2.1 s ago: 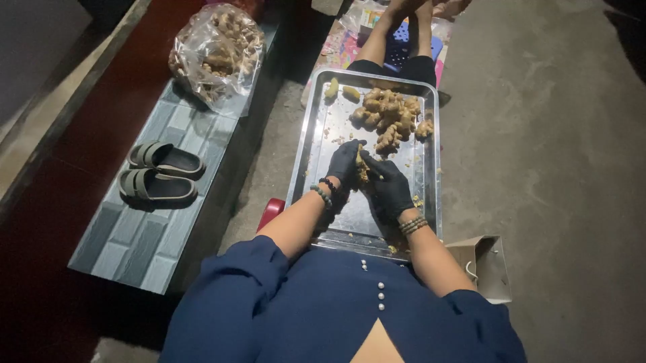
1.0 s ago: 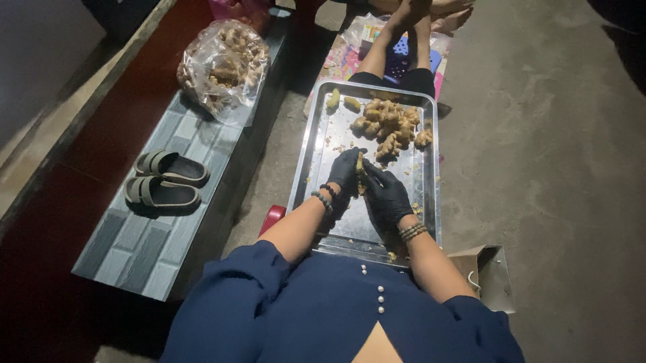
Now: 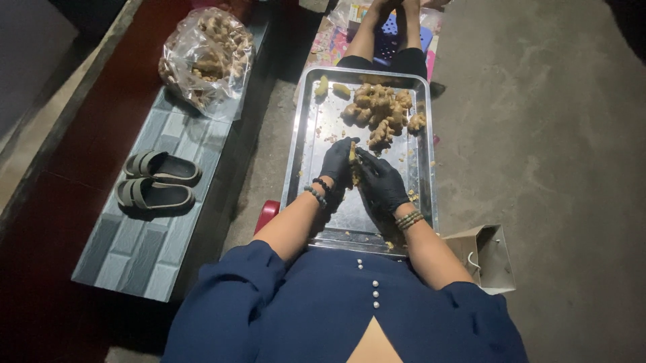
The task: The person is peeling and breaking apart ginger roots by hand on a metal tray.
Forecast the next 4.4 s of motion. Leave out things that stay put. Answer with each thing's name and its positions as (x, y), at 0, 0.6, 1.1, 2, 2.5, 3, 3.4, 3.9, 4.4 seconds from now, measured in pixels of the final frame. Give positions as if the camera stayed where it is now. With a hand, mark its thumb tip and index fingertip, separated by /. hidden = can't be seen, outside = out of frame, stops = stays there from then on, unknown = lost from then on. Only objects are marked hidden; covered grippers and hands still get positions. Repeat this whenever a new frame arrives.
left hand: (353, 146)/(359, 139) (357, 146)/(360, 144) (360, 144)/(362, 140) (352, 136)/(360, 141) (354, 154)/(355, 148) (350, 136)/(356, 133) (348, 142)/(353, 133) (366, 141)/(373, 135) (351, 136)/(360, 134)
right hand: (361, 169)/(359, 150) (360, 167)/(359, 151) (366, 162)/(363, 147) (359, 170)/(356, 156) (346, 182)/(353, 162) (363, 167)/(364, 146) (352, 164)/(354, 143) (377, 155)/(354, 166) (350, 162)/(347, 147)

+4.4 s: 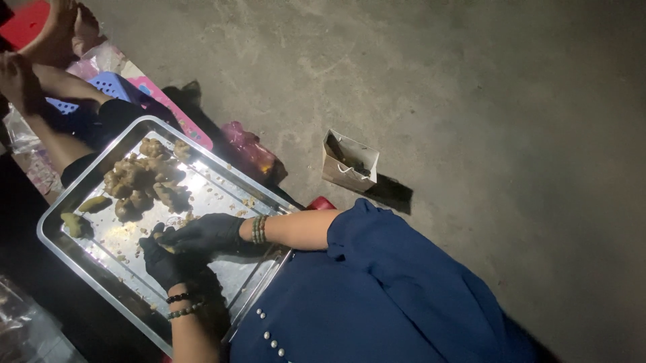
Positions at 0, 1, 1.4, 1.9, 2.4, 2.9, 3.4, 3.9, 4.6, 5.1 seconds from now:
small partly peeled ginger piece: (168, 247) (179, 242) (175, 244) (173, 245) (184, 243) (177, 243) (175, 242) (178, 236) stops
left hand: (154, 232)/(162, 220) (170, 239)/(170, 229) (181, 238)/(169, 228) (179, 229)/(171, 223) (158, 239)/(184, 224) (175, 231)/(181, 222) (184, 226)/(180, 221) (189, 222)/(180, 214) (188, 230)/(167, 222) (197, 231)/(181, 221)
right hand: (175, 252)/(161, 244) (192, 263)/(177, 246) (189, 251)/(178, 238) (181, 259)/(164, 245) (189, 239)/(177, 236) (188, 253)/(175, 241) (180, 238)/(170, 234) (188, 250)/(177, 243) (185, 248)/(173, 239) (190, 236)/(179, 231)

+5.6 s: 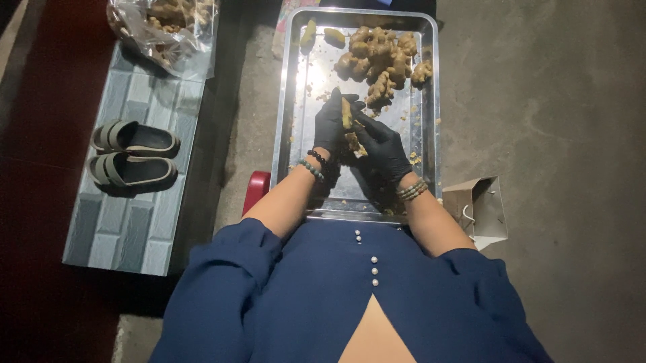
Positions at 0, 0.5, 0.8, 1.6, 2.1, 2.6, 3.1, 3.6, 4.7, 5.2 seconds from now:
small partly peeled ginger piece: (346, 113) (346, 115) (340, 111) (347, 117) (341, 113) (346, 117) (350, 117) (344, 115) (354, 126) (345, 113)
left hand: (332, 91)/(350, 96) (349, 100)/(352, 97) (320, 93)/(340, 92) (345, 100)/(347, 98) (337, 100)/(343, 94) (332, 94)/(350, 100) (331, 97)/(353, 102) (356, 127)/(346, 94) (365, 108)/(364, 99) (349, 87)/(351, 94)
right hand: (355, 130)/(355, 115) (357, 126)/(355, 117) (360, 125)/(357, 107) (356, 128)/(354, 116) (354, 128)/(354, 107) (355, 128)/(357, 110) (356, 125)/(359, 119) (364, 118)/(364, 109) (359, 121)/(361, 119) (354, 130)/(356, 113)

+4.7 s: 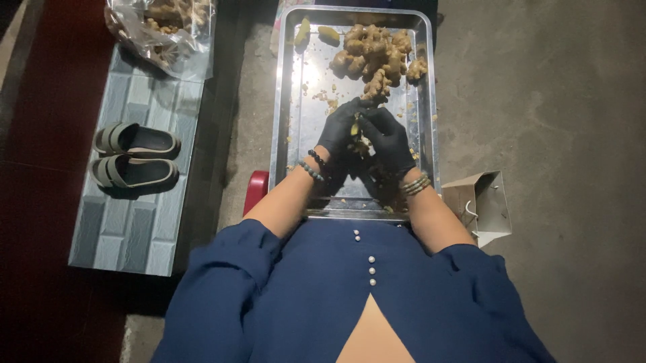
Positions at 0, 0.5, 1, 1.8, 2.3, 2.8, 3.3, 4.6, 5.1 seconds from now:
small partly peeled ginger piece: (355, 125) (347, 111) (354, 115) (344, 109) (343, 110) (348, 112) (345, 113) (347, 113) (351, 114)
left hand: (367, 107)/(366, 97) (351, 85)/(353, 92) (361, 93)/(363, 96) (363, 109)/(360, 87) (338, 89)/(352, 92) (341, 87)/(359, 90) (360, 116)/(347, 86) (361, 86)/(358, 93) (349, 95)/(366, 98)
right hand: (361, 120)/(363, 117) (356, 128)/(358, 112) (356, 132)/(360, 122) (356, 125)/(356, 105) (350, 128)/(349, 116) (366, 117)/(366, 108) (353, 128)/(354, 115) (356, 128)/(360, 110) (364, 117)/(362, 107)

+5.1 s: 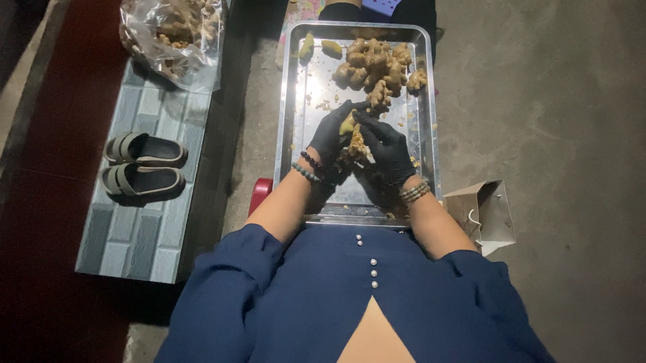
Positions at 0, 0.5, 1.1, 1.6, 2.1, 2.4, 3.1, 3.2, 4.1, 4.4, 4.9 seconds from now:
left hand: (346, 105)/(362, 106) (353, 108)/(351, 94) (347, 96)/(357, 100) (339, 87)/(356, 99) (339, 90)/(359, 98) (341, 86)/(355, 101) (342, 89)/(344, 107) (340, 87)/(342, 106) (338, 90)/(349, 107) stops
right hand: (361, 125)/(359, 116) (353, 133)/(351, 122) (350, 134)/(351, 120) (350, 133)/(350, 116) (363, 127)/(360, 119) (351, 132)/(352, 114) (360, 128)/(361, 113) (356, 133)/(357, 112) (360, 128)/(357, 120) (350, 136)/(351, 121) (366, 122)/(364, 114)

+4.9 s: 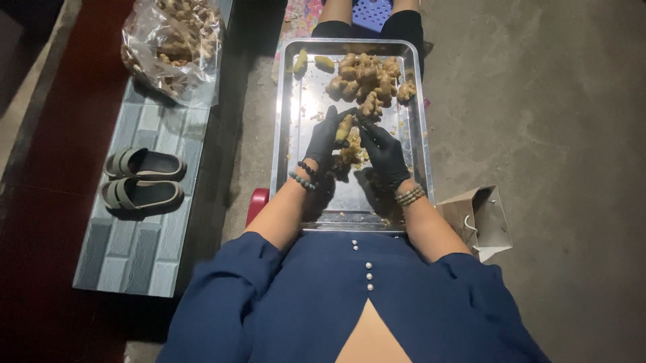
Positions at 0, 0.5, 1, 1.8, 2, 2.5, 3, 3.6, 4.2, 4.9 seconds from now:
left hand: (334, 101)/(348, 114) (357, 138)/(354, 105) (348, 115)/(348, 110) (349, 138)/(347, 108) (347, 121)/(344, 108) (332, 108)/(353, 117) (336, 113)/(350, 125) (355, 125)/(344, 102) (338, 114)/(354, 121) (346, 112)/(342, 106)
right hand: (363, 131)/(360, 123) (350, 140)/(351, 122) (352, 139)/(354, 128) (351, 139)/(352, 130) (350, 141)/(349, 133) (349, 141)/(350, 125) (349, 143)/(347, 130) (351, 138)/(348, 127) (346, 143)/(347, 129) (359, 134)/(357, 122)

